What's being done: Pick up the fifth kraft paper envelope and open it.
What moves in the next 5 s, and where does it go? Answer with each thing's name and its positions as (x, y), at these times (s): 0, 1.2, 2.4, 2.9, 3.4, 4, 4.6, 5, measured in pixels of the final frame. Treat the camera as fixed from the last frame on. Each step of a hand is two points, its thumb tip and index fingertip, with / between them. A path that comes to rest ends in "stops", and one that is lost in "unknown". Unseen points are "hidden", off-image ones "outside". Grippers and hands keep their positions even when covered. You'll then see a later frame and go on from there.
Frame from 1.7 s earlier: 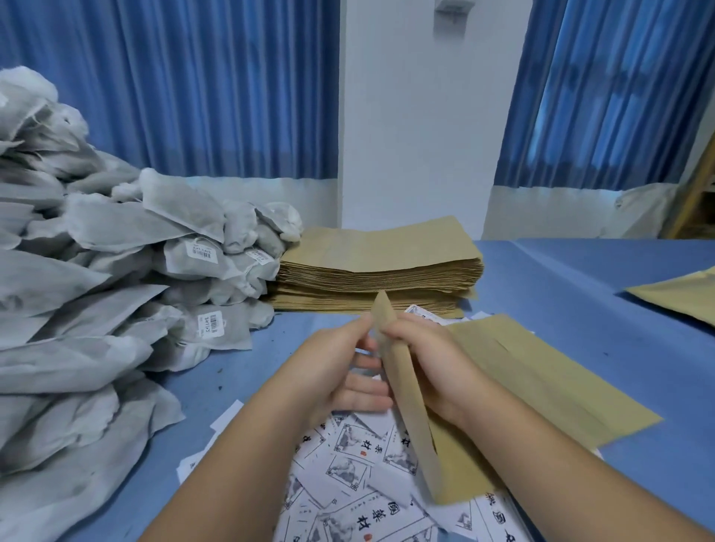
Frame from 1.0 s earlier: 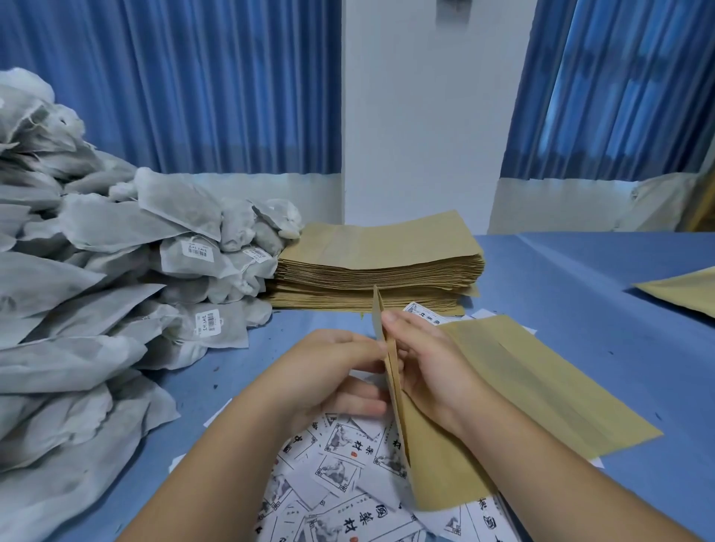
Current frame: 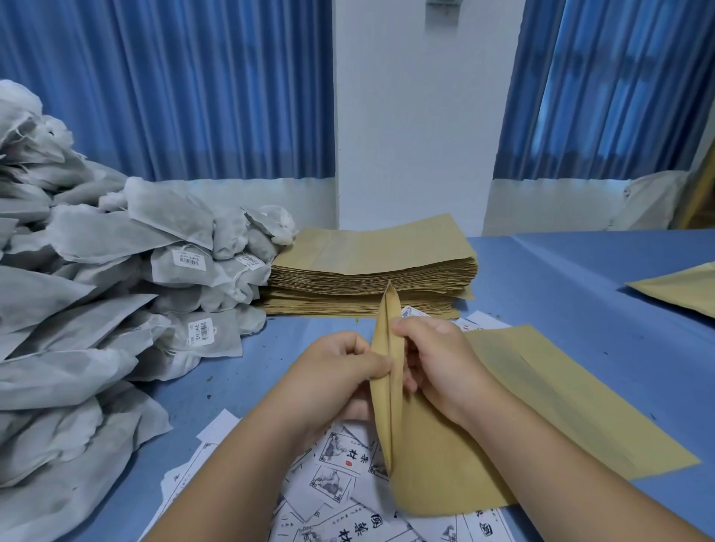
kraft paper envelope: (525, 411) (536, 408) (504, 426) (472, 422) (432, 382) (444, 373) (428, 358) (411, 355)
left hand: (392, 364)/(376, 362) (385, 350)/(382, 365) (382, 387)/(404, 382) (370, 346)/(378, 339) (360, 358)/(372, 353) (355, 341)/(360, 328) (166, 250)/(174, 230) (146, 239)/(186, 213)
right hand: (387, 327)/(392, 349) (367, 326)/(404, 355) (399, 370)/(428, 373) (370, 328)/(369, 334) (365, 261)/(354, 263) (396, 255)/(355, 262) (382, 267)/(346, 276) (367, 276)/(337, 282)

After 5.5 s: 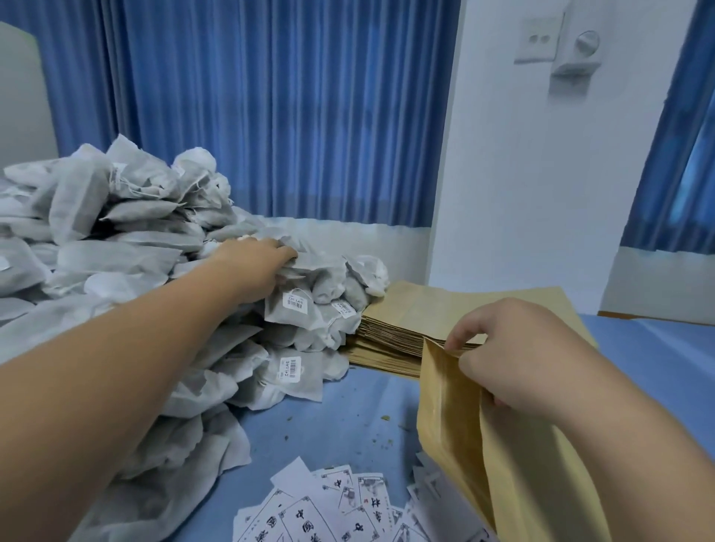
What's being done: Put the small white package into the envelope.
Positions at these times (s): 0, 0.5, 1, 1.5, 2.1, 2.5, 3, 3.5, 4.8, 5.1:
kraft paper envelope: (531, 464) (553, 458) (573, 473) (581, 474) (583, 476) (586, 473) (574, 471) (574, 456) (585, 473) (595, 464)
white fabric sachet: (299, 264) (398, 279) (467, 422) (501, 409) (509, 449) (476, 424) (505, 407) (508, 423) (521, 432) (526, 430)
white fabric sachet with barcode label: (293, 306) (293, 306) (293, 306) (293, 306) (293, 306) (293, 306) (293, 306) (292, 285) (469, 338) (465, 352)
left hand: (280, 269)/(292, 251) (389, 300)/(403, 267) (429, 414)/(469, 393) (520, 430)/(521, 386) (540, 470)/(519, 471) (472, 466)/(453, 389) (476, 367)/(485, 355) (287, 296)/(274, 274) (441, 343)/(438, 332) (433, 363)/(454, 329)
right hand: (475, 358)/(438, 357) (500, 350)/(462, 349) (509, 348)/(470, 348) (510, 365)/(478, 359) (516, 347)/(485, 357) (524, 345)/(490, 348) (511, 351)/(478, 351) (519, 348)/(484, 348) (530, 366)/(512, 370) (533, 359)/(501, 355)

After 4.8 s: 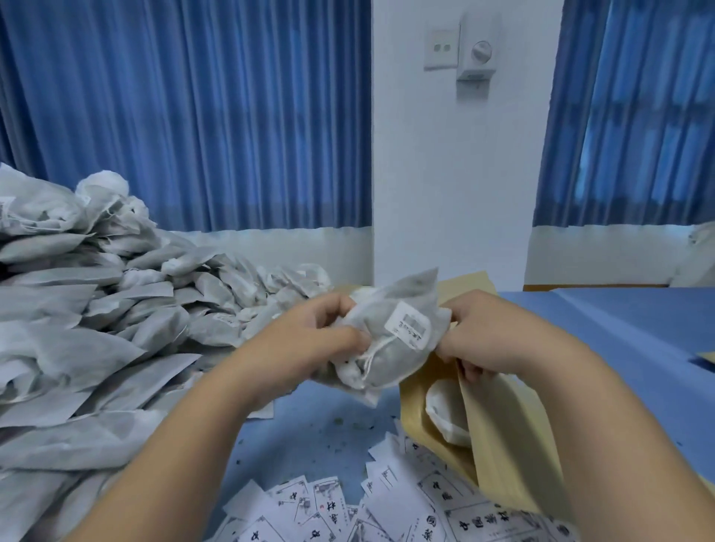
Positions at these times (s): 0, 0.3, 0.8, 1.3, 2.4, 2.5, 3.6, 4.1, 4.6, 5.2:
kraft paper envelope: (503, 436) (510, 426) (516, 426) (510, 418) (479, 423) (477, 416) (479, 418) (495, 416) stops
white fabric sachet with barcode label: (389, 335) (389, 348) (396, 392) (440, 371) (427, 376) (431, 371) (432, 379) (446, 379) hidden hidden
white fabric sachet with barcode label: (275, 335) (275, 335) (275, 335) (275, 335) (275, 335) (275, 335) (307, 377) (311, 455) (377, 396) (448, 389)
left hand: (368, 343)/(365, 333) (365, 362)/(382, 327) (377, 386)/(420, 366) (440, 364)/(421, 325) (383, 377)/(413, 380) (338, 361)/(347, 377) (311, 351)/(290, 365) (328, 452)/(328, 414) (378, 382)/(381, 376) (433, 386)/(447, 380)
right hand: (452, 350)/(438, 356) (454, 343)/(429, 344) (451, 337)/(428, 336) (447, 334)/(423, 339) (428, 329)/(406, 340) (434, 328)/(414, 341) (434, 331)/(415, 344) (444, 331)/(427, 342) stops

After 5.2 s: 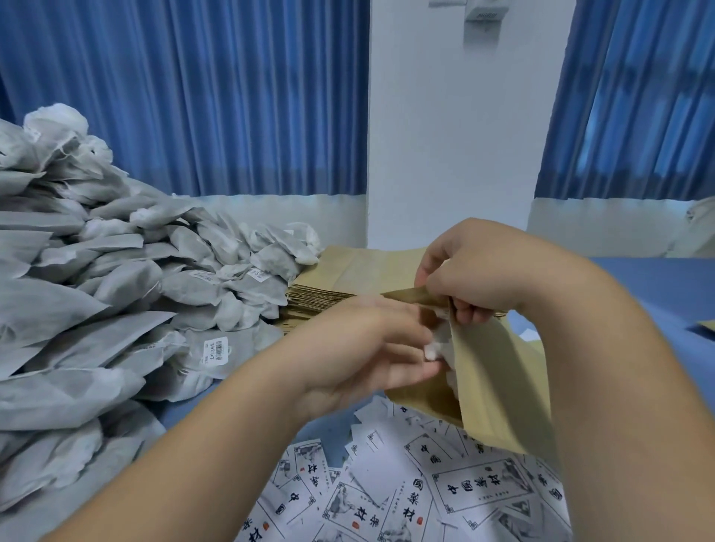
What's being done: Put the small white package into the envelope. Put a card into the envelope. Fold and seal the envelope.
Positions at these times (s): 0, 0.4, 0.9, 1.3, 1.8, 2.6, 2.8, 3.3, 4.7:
kraft paper envelope: (495, 380) (485, 389) (493, 355) (497, 357) (507, 362) (504, 372) (517, 387) (646, 428) (665, 442)
white fabric sachet with barcode label: (442, 349) (448, 341) (455, 333) (457, 332) (462, 329) (450, 340) (454, 344) hidden hidden
white printed card: hidden hidden hidden (377, 441) (432, 364) hidden hidden hidden hidden
left hand: (426, 345)/(442, 339) (435, 343)/(458, 342) (404, 492)/(363, 446) (350, 439)/(355, 426) (414, 332)/(429, 338) (418, 368)/(432, 373) (429, 376)/(428, 390) (483, 472)/(490, 469) (540, 481)/(566, 404)
right hand: (443, 285)/(420, 300) (423, 285)/(400, 298) (462, 267)/(434, 278) (457, 270)/(434, 282) (457, 272)/(439, 281) (452, 271)/(425, 285) (461, 276)/(430, 287) (510, 423)/(493, 388) (688, 516)/(594, 436)

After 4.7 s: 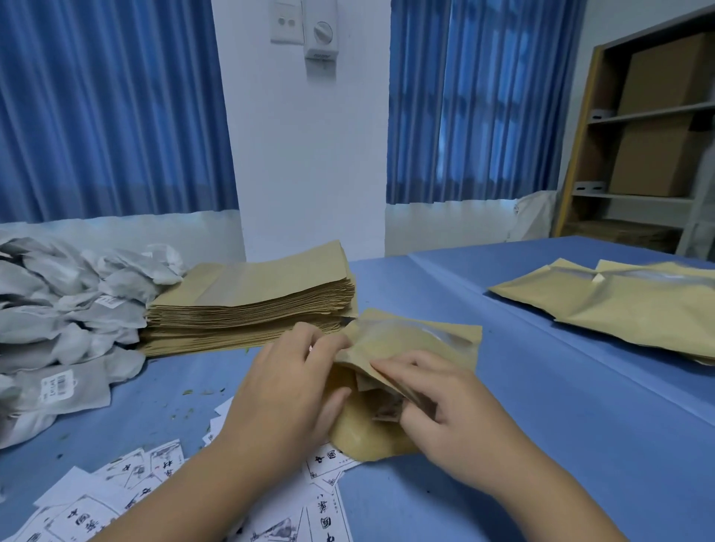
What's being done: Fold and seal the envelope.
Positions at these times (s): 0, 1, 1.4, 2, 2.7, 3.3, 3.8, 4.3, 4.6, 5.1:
kraft paper envelope: (402, 363) (394, 378) (407, 362) (408, 373) (409, 378) (416, 372) (415, 373) (431, 390) (417, 388) (455, 341)
left hand: (343, 413)/(349, 353) (391, 481)/(410, 434) (378, 418)/(377, 421) (307, 425)/(314, 413) (335, 430)/(349, 413) (362, 460)/(380, 437) (417, 451)/(420, 441) (417, 430)/(403, 383) (356, 395)/(328, 349) (386, 349)/(394, 346)
right hand: (407, 403)/(361, 369) (427, 478)/(423, 486) (475, 443)/(476, 442) (491, 450)/(478, 439) (491, 449)/(477, 446) (486, 438)/(478, 447) (471, 430)/(476, 446) (500, 390)/(507, 377) (470, 419)/(481, 380) (515, 412)/(528, 360)

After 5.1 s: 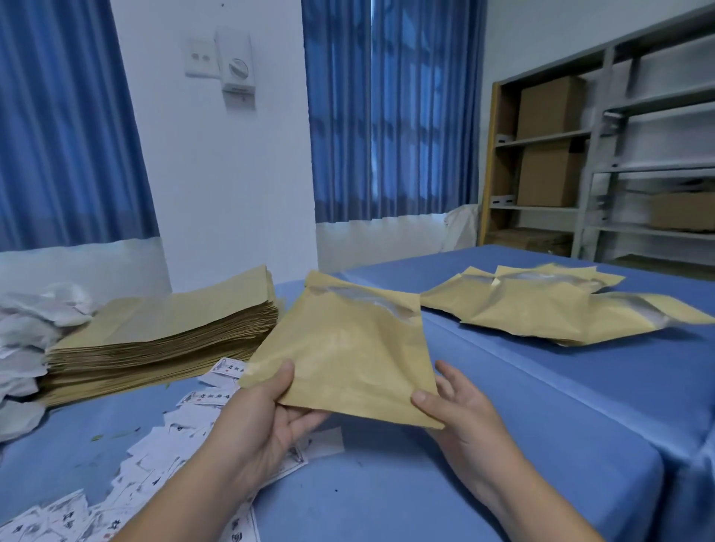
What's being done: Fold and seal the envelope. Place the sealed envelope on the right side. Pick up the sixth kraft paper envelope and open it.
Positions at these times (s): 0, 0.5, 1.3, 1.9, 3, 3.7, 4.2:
kraft paper envelope: (349, 350) (498, 293) outside hidden hidden hidden hidden
kraft paper envelope: (168, 312) (168, 312) (168, 312) (168, 312) (199, 309) (224, 356) (269, 372)
left hand: (296, 365)/(305, 361) (470, 339)/(470, 339) (487, 335)/(488, 335) (182, 363)/(191, 358) (93, 432)/(110, 416) (88, 438)/(102, 378) (72, 374)/(150, 375)
right hand: (404, 405)/(421, 359) (548, 368)/(542, 312) (564, 355)/(560, 356) (315, 353)/(307, 355) (254, 314)/(227, 304) (102, 503)/(76, 477) (123, 460)/(97, 442)

